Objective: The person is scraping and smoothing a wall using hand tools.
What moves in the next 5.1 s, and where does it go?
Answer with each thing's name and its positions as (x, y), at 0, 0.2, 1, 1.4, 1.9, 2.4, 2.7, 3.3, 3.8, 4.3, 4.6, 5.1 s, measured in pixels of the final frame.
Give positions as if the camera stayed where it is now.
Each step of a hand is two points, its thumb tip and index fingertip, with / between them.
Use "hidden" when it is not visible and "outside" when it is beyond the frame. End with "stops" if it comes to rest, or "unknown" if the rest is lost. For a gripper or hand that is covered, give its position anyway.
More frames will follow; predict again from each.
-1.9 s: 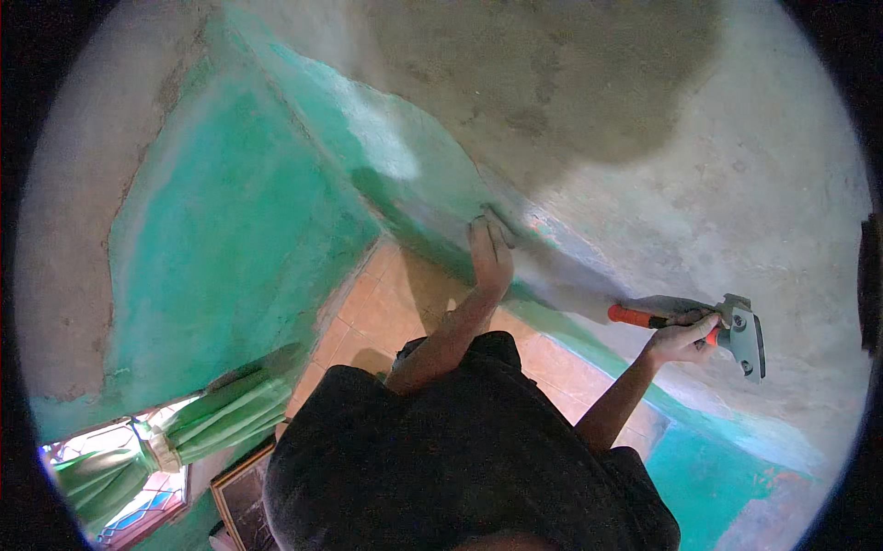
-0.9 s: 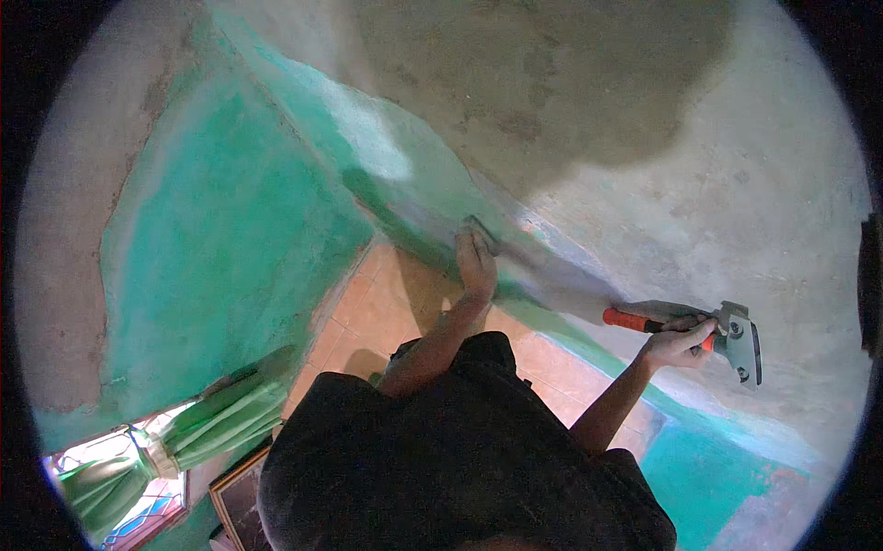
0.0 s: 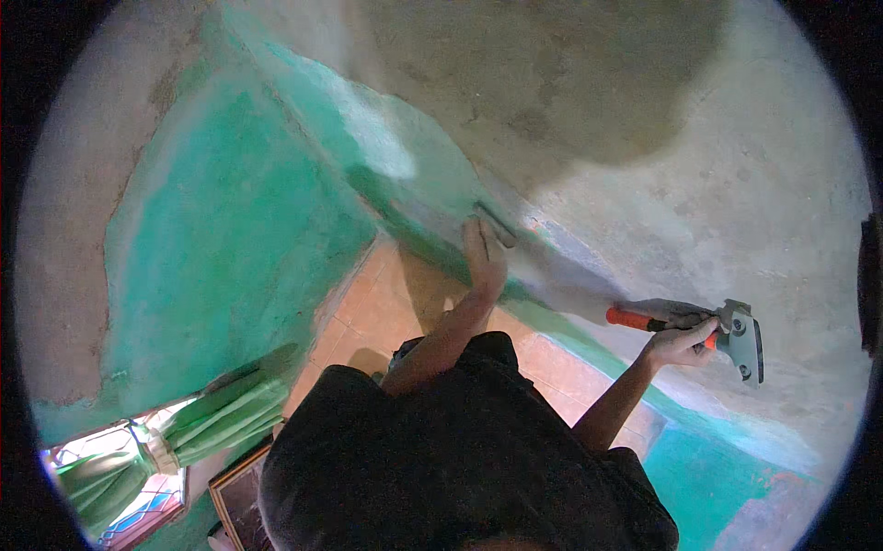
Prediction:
orange-handled wall scraper: (711, 340) (710, 340) (711, 341) (711, 340) (711, 342) (710, 342) (711, 343) (710, 351) (689, 337) (684, 314) (687, 316) (681, 308)
small metal putty knife: (494, 225) (479, 229) (471, 225) (465, 223) (461, 218) (443, 213) (450, 214) (453, 222) (478, 235) (436, 220) (457, 229) (443, 225)
left hand: (481, 224)/(485, 232) (472, 228)/(474, 231) (466, 222)/(466, 222) (460, 221)/(453, 215) (451, 211)/(441, 206) (436, 210)/(432, 203) (435, 209)/(431, 204) (441, 220)/(452, 219) (462, 241)/(460, 236) (431, 215)/(431, 213) (456, 232)/(457, 228) (449, 225)/(452, 228)
right hand: (711, 319)/(703, 311) (714, 318)/(702, 314) (714, 320)/(708, 313) (715, 323)/(712, 316) (713, 323)/(709, 316) (713, 325)/(711, 318) (714, 322)/(711, 317) (713, 330)/(710, 326) (696, 304)/(678, 315) (690, 284)/(679, 283) (688, 286)/(682, 277) (686, 278)/(683, 271)

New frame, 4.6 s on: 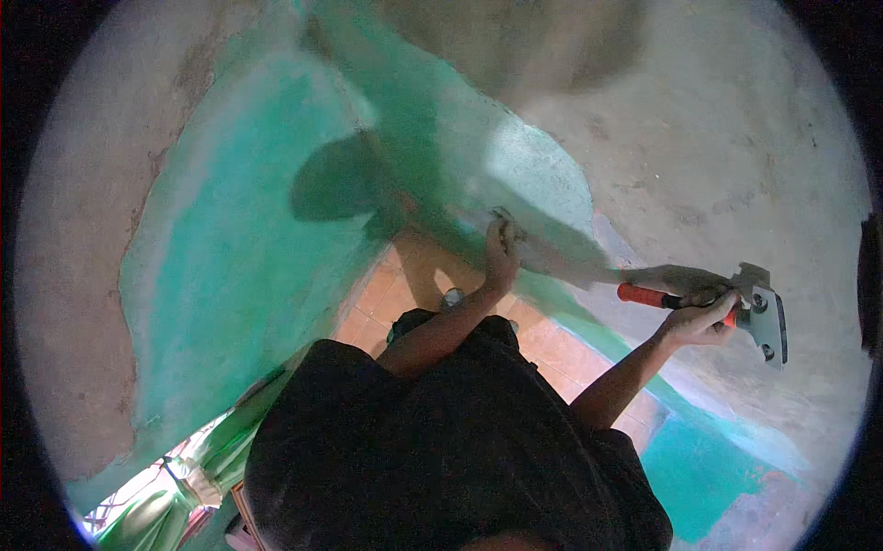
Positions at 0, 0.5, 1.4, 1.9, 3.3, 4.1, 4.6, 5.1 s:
orange-handled wall scraper: (728, 317) (725, 311) (719, 305) (715, 302) (743, 340) (741, 336) (740, 336) (739, 327)
small metal putty knife: (509, 226) (494, 221) (508, 224) (518, 221) (531, 232) (543, 241) (527, 236) (510, 230)
left hand: (510, 229)/(508, 225) (500, 222)/(502, 225) (505, 222)/(508, 216) (515, 220)/(520, 210) (530, 229)/(536, 222) (531, 235)/(534, 225) (524, 230)/(517, 222) (521, 232)/(505, 224)
right hand: (731, 295)/(724, 286) (731, 290)/(726, 282) (718, 282)/(716, 274) (713, 281)/(712, 273) (744, 317)/(736, 314) (743, 313)/(738, 311) (742, 314)/(737, 310) (739, 307)/(735, 303)

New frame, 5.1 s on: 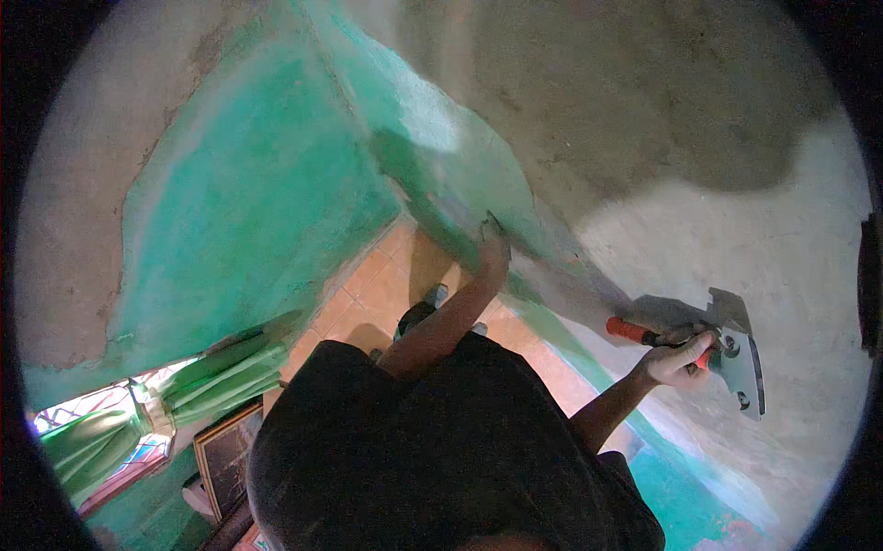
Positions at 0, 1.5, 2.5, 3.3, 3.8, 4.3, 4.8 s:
small metal putty knife: (497, 231) (490, 235) (502, 242) (473, 220) (512, 234) stops
left hand: (506, 234)/(494, 225) (472, 215)/(487, 216) (496, 228)/(508, 235) (480, 221)/(474, 213) (510, 241)/(507, 229) (515, 233)/(518, 226) (519, 234)/(518, 227)

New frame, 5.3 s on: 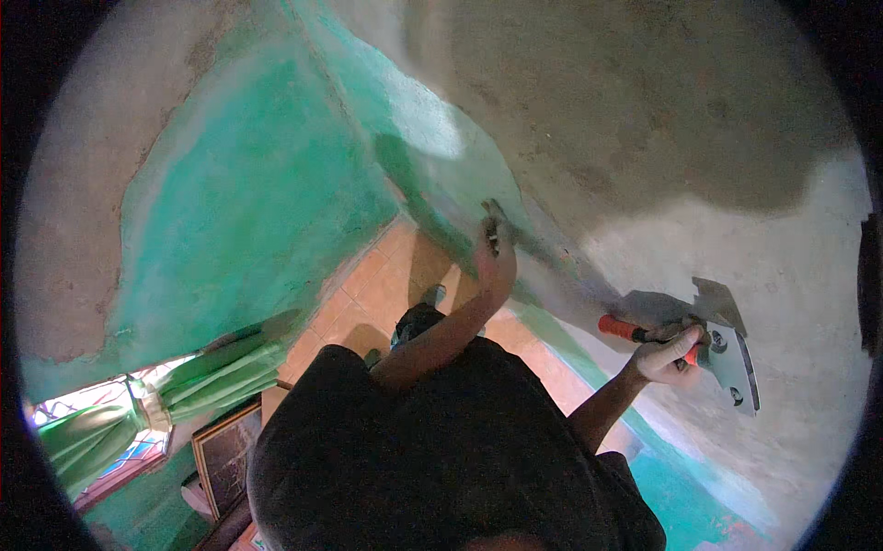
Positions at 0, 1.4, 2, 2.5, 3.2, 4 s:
small metal putty knife: (495, 219) (476, 212) (484, 224) (510, 242) stops
left hand: (503, 227)/(501, 219) (484, 218)/(490, 218) (489, 227)/(494, 225) (511, 244)/(513, 250) (509, 245)/(514, 252) (514, 249)/(514, 257)

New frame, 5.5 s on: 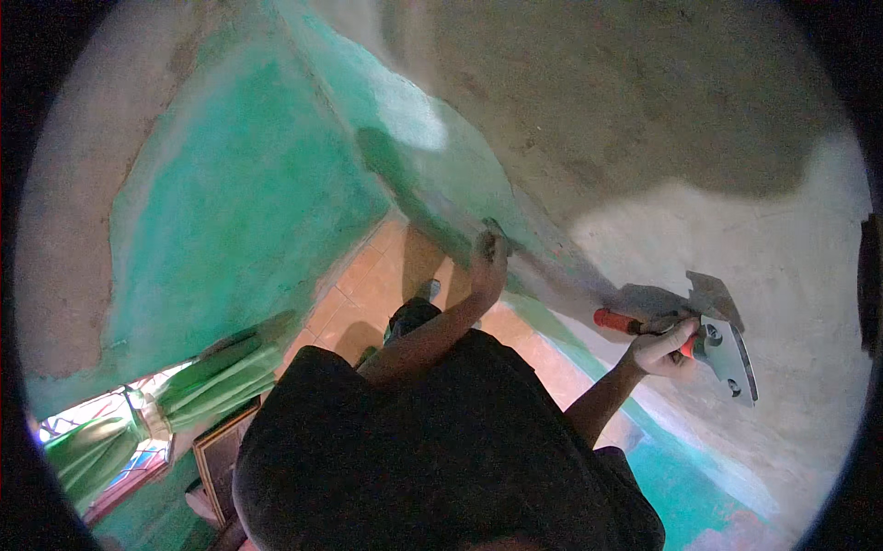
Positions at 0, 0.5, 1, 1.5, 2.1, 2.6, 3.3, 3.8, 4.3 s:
small metal putty knife: (497, 234) (502, 239) (508, 246) (509, 236) (471, 229) (488, 226) (501, 227) stops
left hand: (503, 238)/(504, 242) (504, 243)/(506, 247) (508, 245)/(510, 251) (507, 239)/(510, 246) (474, 223)/(480, 230) (487, 223)/(495, 228) (495, 222)/(504, 234) stops

